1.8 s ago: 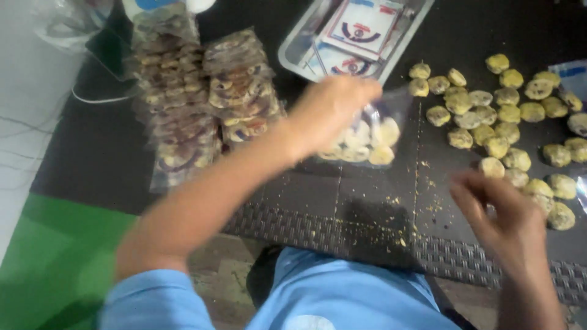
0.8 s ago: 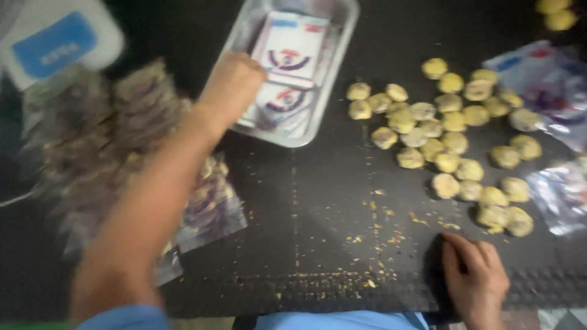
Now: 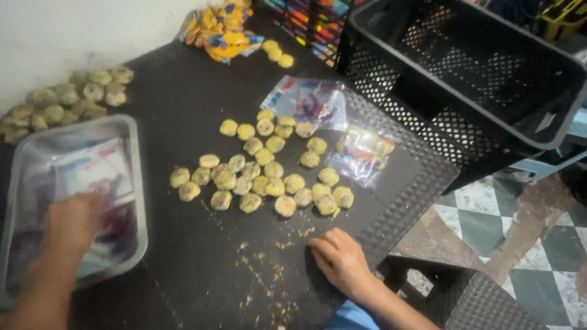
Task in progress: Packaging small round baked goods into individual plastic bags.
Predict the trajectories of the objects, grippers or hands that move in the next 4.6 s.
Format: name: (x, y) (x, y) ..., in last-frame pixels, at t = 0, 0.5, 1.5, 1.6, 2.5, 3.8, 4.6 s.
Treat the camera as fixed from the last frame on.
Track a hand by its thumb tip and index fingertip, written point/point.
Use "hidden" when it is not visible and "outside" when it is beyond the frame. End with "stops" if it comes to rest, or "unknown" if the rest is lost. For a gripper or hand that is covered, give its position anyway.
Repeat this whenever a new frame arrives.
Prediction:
clear plastic pastry bag: (103, 192) (216, 252) (202, 268) (202, 268) (204, 265) (202, 266) (198, 267)
round yellow pastry: (221, 200) (221, 200) (255, 277) (251, 264) hidden hidden hidden
round yellow pastry: (250, 203) (250, 203) (250, 203) (250, 203) (252, 209) (258, 279) hidden
round yellow pastry: (285, 206) (285, 206) (285, 206) (285, 206) hidden hidden (252, 264)
left hand: (102, 200)/(102, 207) (222, 271)/(218, 264) (234, 286)/(225, 268) (236, 287)/(225, 265) (232, 284)/(222, 257) (239, 281)/(236, 260) (236, 283)/(236, 263)
right hand: (314, 246)/(312, 241) (230, 258)/(230, 256) (250, 287)/(253, 267) (252, 278)/(254, 259) (258, 218)/(257, 203) (264, 274)/(266, 263) (252, 278)/(245, 253)

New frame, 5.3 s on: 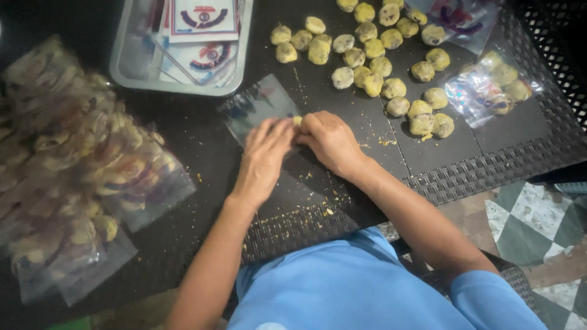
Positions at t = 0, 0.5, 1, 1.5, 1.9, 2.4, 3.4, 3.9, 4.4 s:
clear plastic pastry bag: (262, 115) (256, 122) (261, 125) (262, 121) (268, 128) (273, 132) (272, 131) (265, 134) (255, 134)
round yellow pastry: hidden hidden (242, 114) (234, 122) (241, 130) (246, 135) (243, 137) (241, 135) (234, 127)
round yellow pastry: hidden hidden (259, 107) (251, 109) (257, 115) (263, 121) (259, 121) (257, 123) (251, 119)
round yellow pastry: (297, 123) (285, 127) (280, 104) (267, 96) (271, 102) (277, 107) (274, 108) stops
round yellow pastry: (286, 53) (286, 53) (286, 53) (286, 53) (294, 100) (306, 164) hidden hidden hidden
round yellow pastry: (373, 84) (373, 84) (373, 84) (373, 84) (373, 84) (373, 84) (374, 85) (309, 161) (291, 148)
left hand: (288, 146)/(294, 129) (274, 148)/(276, 130) (255, 151)/(261, 132) (266, 155)/(273, 125) (290, 159)/(289, 135) (294, 160)/(294, 134) (308, 162)/(302, 134) (296, 156)/(296, 137) (278, 160)/(280, 140)
right hand: (302, 141)/(307, 131) (290, 141)/(296, 137) (303, 137)/(292, 121) (277, 54)/(281, 29) (326, 99)/(314, 91) (317, 174)/(312, 168) (373, 98)/(377, 76) (306, 180)/(323, 156) (297, 161)/(299, 139)

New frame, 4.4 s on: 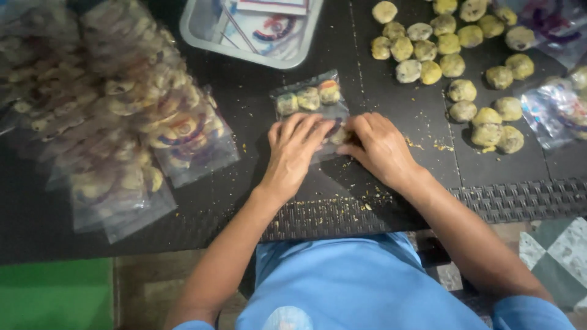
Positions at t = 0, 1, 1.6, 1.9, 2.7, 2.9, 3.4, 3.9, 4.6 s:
clear plastic pastry bag: (312, 114) (329, 128) outside outside outside hidden hidden hidden hidden
clear plastic pastry bag: hidden hidden hidden hidden (277, 5) outside outside (357, 53) (340, 105)
left hand: (326, 145)/(332, 125) (341, 153)/(335, 135) outside (117, 2)/(113, 9) (276, 10)/(282, 5) (269, 6)/(270, 3) (317, 4)/(311, 6) (355, 75)/(342, 76) (351, 139)/(357, 134)
right hand: (342, 151)/(350, 128) (354, 147)/(349, 139) (461, 162)/(462, 160) (459, 170)/(458, 162) (466, 164)/(470, 158) (475, 163)/(477, 158) (484, 158)/(484, 152) (451, 75)/(453, 81) (512, 38)/(511, 21)

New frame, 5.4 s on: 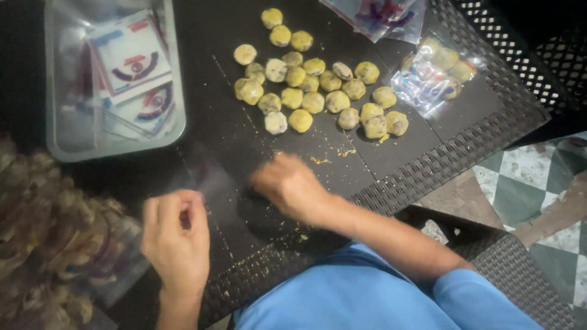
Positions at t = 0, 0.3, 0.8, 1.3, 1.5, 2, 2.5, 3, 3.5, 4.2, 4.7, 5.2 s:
clear plastic pastry bag: (200, 179) (228, 171) (233, 169) (238, 165) (235, 164) (224, 170) (222, 171) (218, 172) (200, 171) (237, 174) (232, 169) (225, 166)
round pale pastry: (276, 122) (266, 101) (273, 176) hidden hidden hidden hidden hidden hidden hidden hidden (200, 171)
round yellow pastry: (300, 120) (300, 120) (300, 120) (300, 123) (306, 161) (259, 184) hidden hidden hidden hidden (239, 179) (224, 157)
round yellow pastry: (313, 103) (313, 103) (313, 103) (313, 103) (313, 103) (309, 102) (299, 135) stops
round yellow pastry: (337, 102) (337, 102) (337, 102) (337, 102) (337, 102) (330, 124) (323, 146) (277, 181) (253, 169) (259, 166) (264, 163) (251, 142)
left hand: (203, 195)/(207, 198) (251, 189)/(251, 184) (263, 189)/(252, 166) (259, 188)/(260, 164) (256, 188)/(257, 162) (256, 186)/(252, 166) (257, 186)/(257, 168) (252, 190)/(255, 172) (249, 186)/(240, 163) (268, 187)/(267, 165) (237, 194)/(227, 177) (212, 200)/(215, 188)
right hand: (261, 177)/(257, 177) (272, 131)/(263, 115) (276, 174)/(281, 170) (302, 138)/(303, 117) (303, 171)/(310, 154) (314, 112)/(309, 106) (319, 160)/(311, 142) (274, 195)/(273, 171) (252, 178)/(255, 178) (280, 202)/(283, 203) (267, 185)/(268, 183) (266, 179)/(252, 166)

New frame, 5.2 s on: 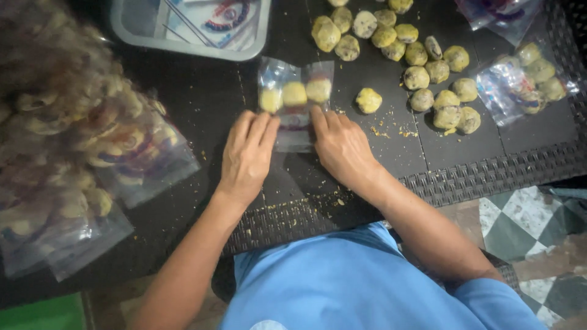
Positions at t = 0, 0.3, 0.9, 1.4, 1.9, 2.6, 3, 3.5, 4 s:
clear plastic pastry bag: (294, 104) (292, 101) (268, 98) (279, 97) (282, 97) (285, 98) (288, 100) (279, 96) (277, 101)
round pale pastry: (271, 99) (267, 84) (242, 98) (247, 97) (253, 99) (253, 100) (256, 99) (247, 95) (245, 94)
round yellow pastry: (294, 94) (291, 82) (264, 88) (269, 84) (274, 86) (277, 87) (278, 86) (270, 85) (269, 86)
round yellow pastry: (318, 90) (315, 82) (285, 76) (287, 69) (293, 69) (296, 73) (297, 70) (291, 71) (290, 75)
round yellow pastry: (347, 48) (347, 48) (347, 48) (347, 48) (347, 48) (323, 129) (315, 132) hidden hidden
round yellow pastry: (421, 100) (421, 100) (421, 100) (421, 100) (421, 100) (421, 100) (426, 99) (341, 135) (317, 139)
left hand: (275, 132)/(280, 122) (265, 127)/(271, 102) (270, 141)/(275, 124) (289, 133)/(298, 105) (305, 123)/(304, 97) (303, 125)/(308, 98) (312, 121)/(320, 100) (313, 124)/(315, 104) (303, 129)/(308, 118)
right hand: (326, 132)/(316, 114) (322, 131)/(306, 94) (294, 108)/(280, 92) (352, 118)/(357, 80) (336, 102)/(340, 81) (328, 143)/(339, 123) (415, 109)/(426, 86) (343, 150)/(347, 129) (321, 159)/(327, 140)

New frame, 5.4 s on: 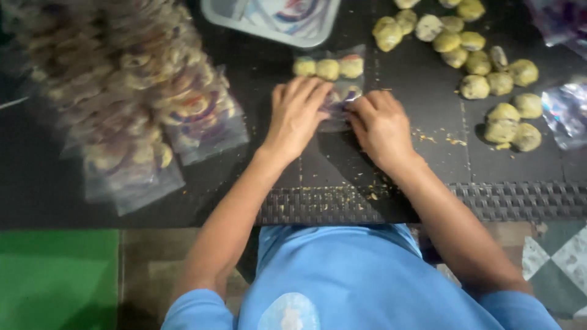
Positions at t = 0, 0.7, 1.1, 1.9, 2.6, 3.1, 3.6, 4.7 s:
clear plastic pastry bag: (151, 14) (151, 14) (151, 14) outside hidden hidden hidden hidden
clear plastic pastry bag: (328, 87) (329, 81) (335, 74) outside outside outside stops
clear plastic pastry bag: hidden hidden hidden hidden hidden hidden outside (363, 60)
left hand: (330, 120)/(335, 85) (320, 100)/(324, 100) (326, 62)/(308, 64) outside outside outside outside (354, 86)/(348, 94)
right hand: (354, 119)/(357, 110) (343, 118)/(340, 103) (351, 53)/(342, 52) outside outside (235, 97)/(221, 76) (437, 167)/(438, 154) (379, 52)/(384, 34)

